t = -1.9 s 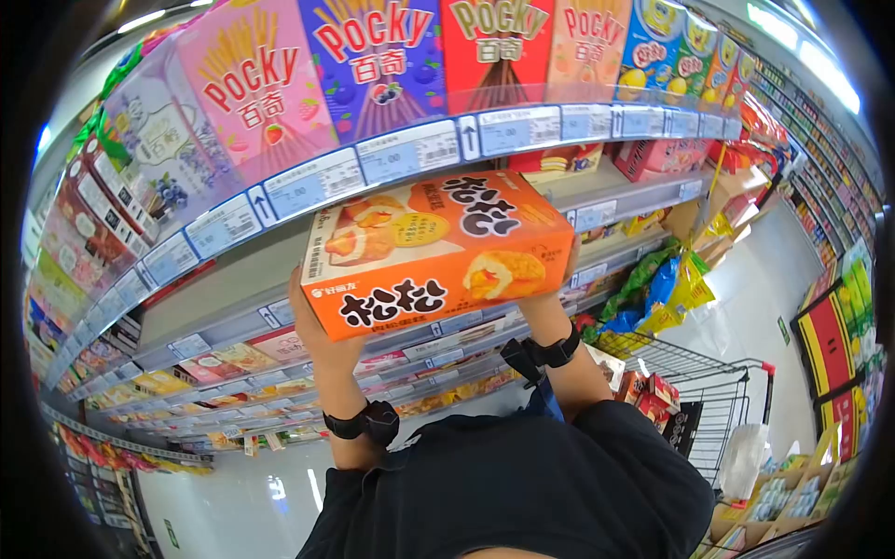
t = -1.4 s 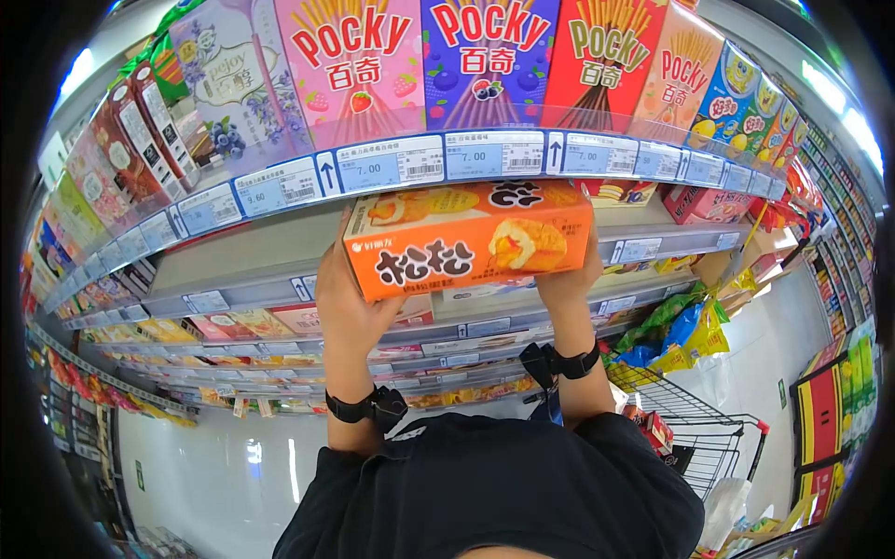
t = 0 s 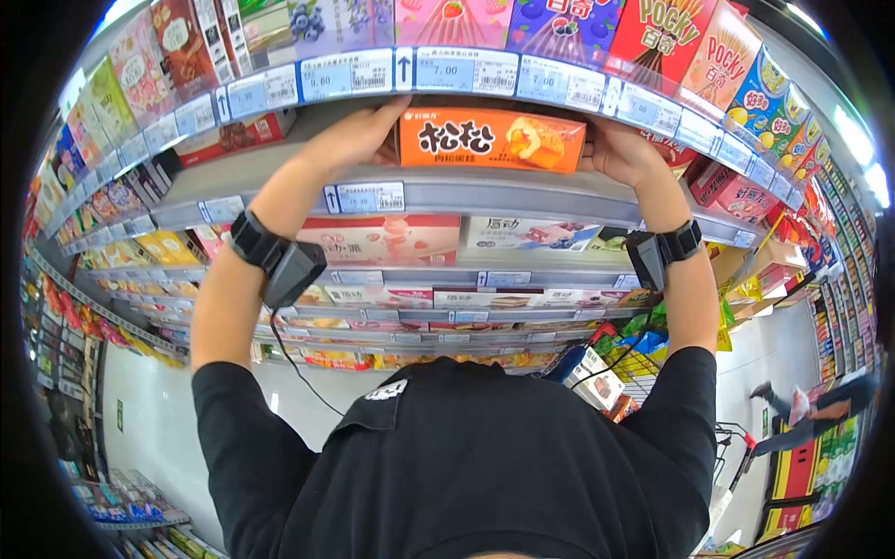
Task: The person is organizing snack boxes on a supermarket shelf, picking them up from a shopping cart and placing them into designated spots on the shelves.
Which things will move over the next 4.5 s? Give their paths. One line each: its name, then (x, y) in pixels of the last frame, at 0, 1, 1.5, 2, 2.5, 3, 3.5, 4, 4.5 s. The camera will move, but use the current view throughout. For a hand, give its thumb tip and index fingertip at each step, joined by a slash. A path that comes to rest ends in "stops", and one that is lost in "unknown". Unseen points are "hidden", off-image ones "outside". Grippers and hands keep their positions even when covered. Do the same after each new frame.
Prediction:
orange snack cake box: (489, 140) (475, 114) (467, 113) (469, 114) (493, 118) (506, 112) (497, 114) (489, 107) (489, 107)
left hand: (413, 98)/(410, 123) (416, 117)/(421, 101) (414, 112)/(419, 105) (419, 113)/(427, 110) (451, 104)/(456, 102) (455, 106)/(448, 83) (434, 124)/(396, 97) (498, 418)/(507, 398) (453, 525)/(455, 519)
right hand: (582, 103)/(558, 113) (542, 61)/(533, 61) (539, 58)/(534, 57) (529, 70)/(526, 67) (547, 70)/(543, 67) (557, 63)/(551, 60) (573, 143)/(573, 113) (571, 391)/(568, 378) (574, 495)/(597, 474)

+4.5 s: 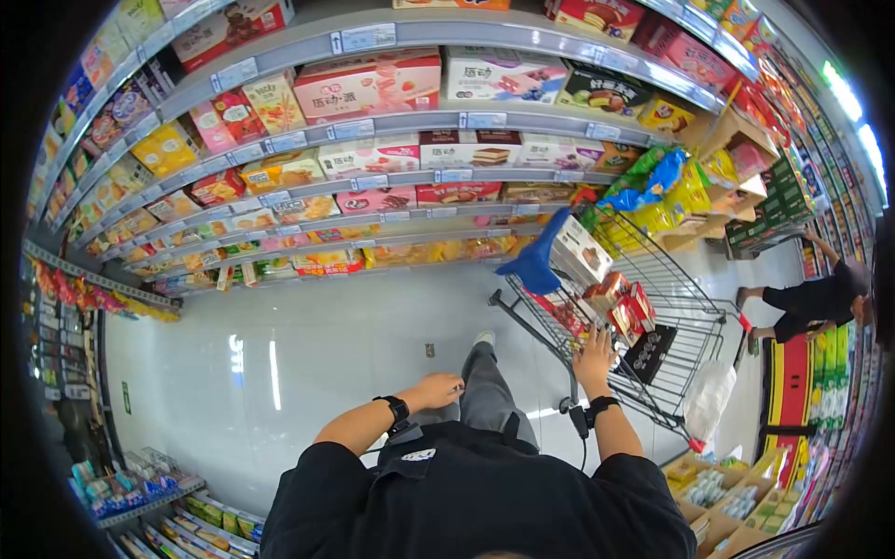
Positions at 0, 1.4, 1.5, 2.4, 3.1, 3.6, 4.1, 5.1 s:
red Choco Pie box: hidden (619, 332) (619, 332) (619, 332) (619, 332) (619, 332) (619, 329) (657, 458)
left hand: (459, 394)/(460, 388) (547, 301)/(528, 283) (545, 304)/(524, 284) (555, 301)/(534, 293) (564, 307)/(553, 295) (613, 325)/(600, 313) (616, 314)/(607, 313) (629, 508)/(628, 468)
right hand: (578, 353)/(598, 325) (582, 315)/(579, 319) (577, 316)/(575, 321) (581, 327)/(565, 336) (596, 333)/(589, 337) (634, 356)/(618, 358) (629, 345)/(622, 349) (687, 468)/(671, 462)

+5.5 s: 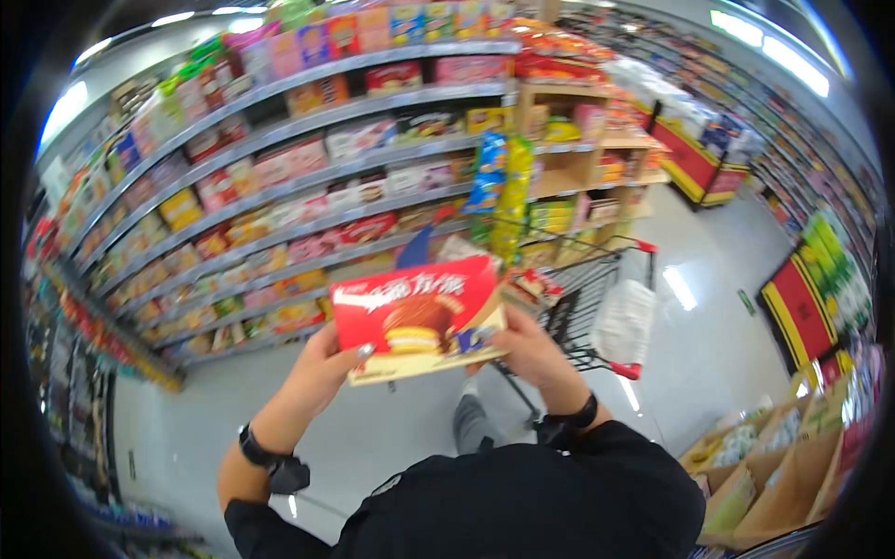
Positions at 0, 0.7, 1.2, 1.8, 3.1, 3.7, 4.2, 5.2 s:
red Choco Pie box: (418, 319) (460, 352) (437, 350) (454, 349) (488, 312) (495, 197) (500, 174) (430, 233)
left hand: (370, 348)/(373, 316) (379, 374)/(419, 349) (364, 377)/(393, 351) (378, 373)/(405, 357) (458, 320)/(480, 340) (461, 188)/(475, 207) (490, 186)/(469, 140) (442, 237)/(437, 188)
right hand: (489, 331)/(467, 310) (534, 361)/(517, 316) (491, 345)/(482, 311) (522, 350)/(503, 328) (504, 324)/(523, 257) (536, 202)/(539, 169) (552, 194)/(540, 183) (446, 242)/(423, 235)

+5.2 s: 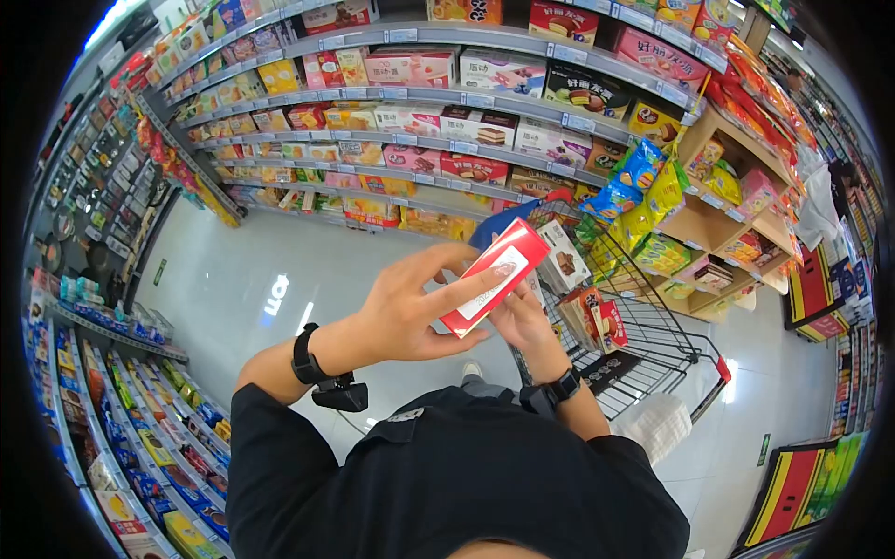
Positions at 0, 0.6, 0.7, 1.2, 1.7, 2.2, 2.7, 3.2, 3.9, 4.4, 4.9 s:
red Choco Pie box: (494, 277) (444, 193) (425, 183) (360, 163) (377, 161) (461, 65) (530, 72) (540, 63) (565, 26) stops
left hand: (483, 328)/(505, 275) (404, 204)/(399, 164) (384, 193)/(381, 153) (328, 162)/(333, 130) (347, 152)/(357, 129) (424, 72)/(438, 46) (495, 61)/(505, 71) (499, 61)/(510, 51) (526, 28)/outside (536, 24)/(529, 14) (539, 22)/(530, 6)
right hand: (510, 291)/(493, 258) (437, 191)/(423, 174) (424, 179)/(410, 166) (378, 189)/(380, 172) (388, 187)/(403, 167) (496, 75)/(515, 55) (543, 92)/(568, 91) (547, 83)/(579, 74) (588, 42)/(598, 30) (591, 39)/(608, 32) (584, 28)/(601, 24)

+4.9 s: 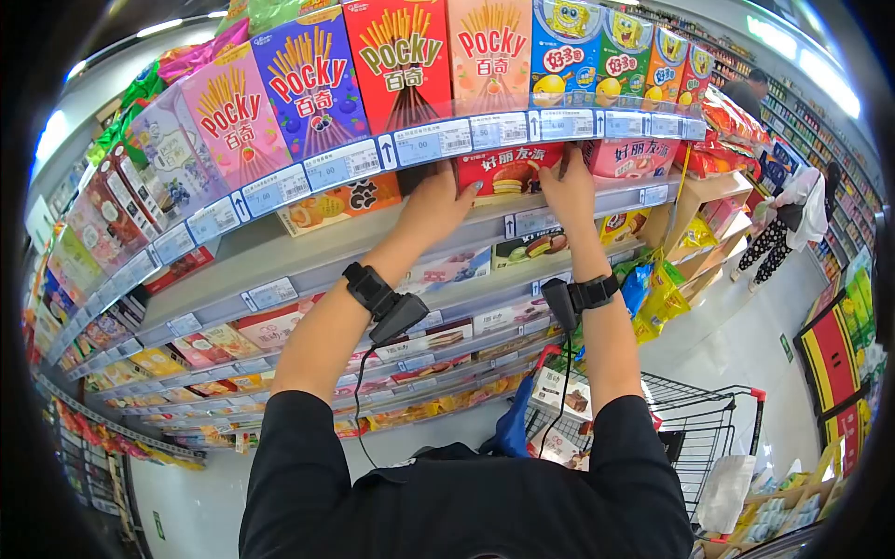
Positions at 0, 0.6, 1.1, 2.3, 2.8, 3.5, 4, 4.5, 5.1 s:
left hand: (475, 185)/(443, 153) (479, 197)/(449, 168) (477, 192)/(435, 147) (474, 208)/(434, 152) (471, 203)/(453, 185) (480, 184)/(469, 194) (502, 307)/(500, 238) (510, 463)/(532, 435) (520, 453)/(522, 446)
right hand: (543, 165)/(563, 145) (543, 135)/(559, 128) (539, 134)/(545, 126) (540, 116)/(526, 119) (536, 122)/(529, 126) (544, 145)/(549, 134) (542, 284)/(548, 264) (556, 466)/(564, 474) (560, 457)/(564, 464)

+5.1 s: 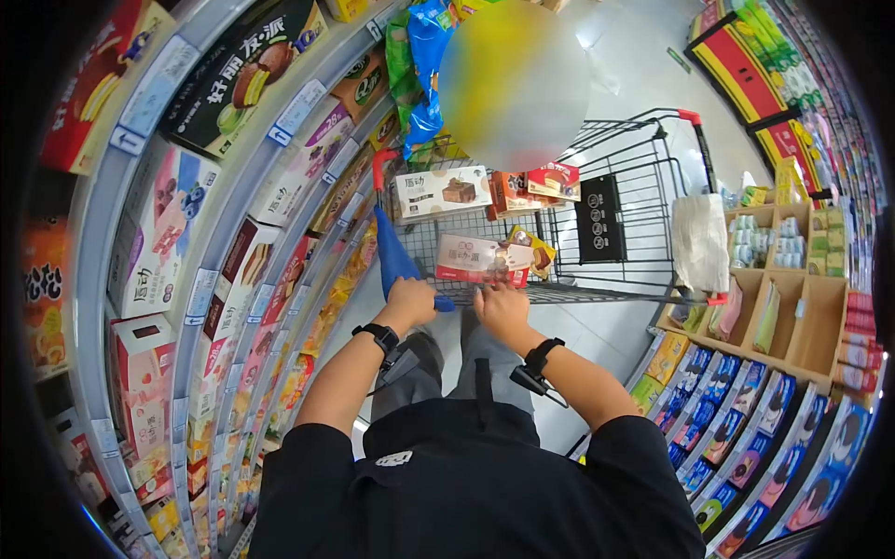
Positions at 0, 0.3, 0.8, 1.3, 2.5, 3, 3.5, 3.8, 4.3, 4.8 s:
white chocolate cake box: (442, 191) (442, 191) (442, 191) (447, 189) (678, 444) (706, 372) outside outside outside outside
left hand: (432, 312)/(430, 300) (422, 311)/(425, 296) (432, 226)/(402, 203) (435, 204)/(416, 199) (650, 507)/outside (690, 455)/(688, 493) outside outside outside outside
right hand: (477, 293)/(490, 295) (470, 295)/(481, 300) (499, 211)/(509, 207) (473, 195)/(467, 192) (708, 353)/(700, 326) (715, 299)/(712, 261) (599, 456)/(591, 428) outside outside outside

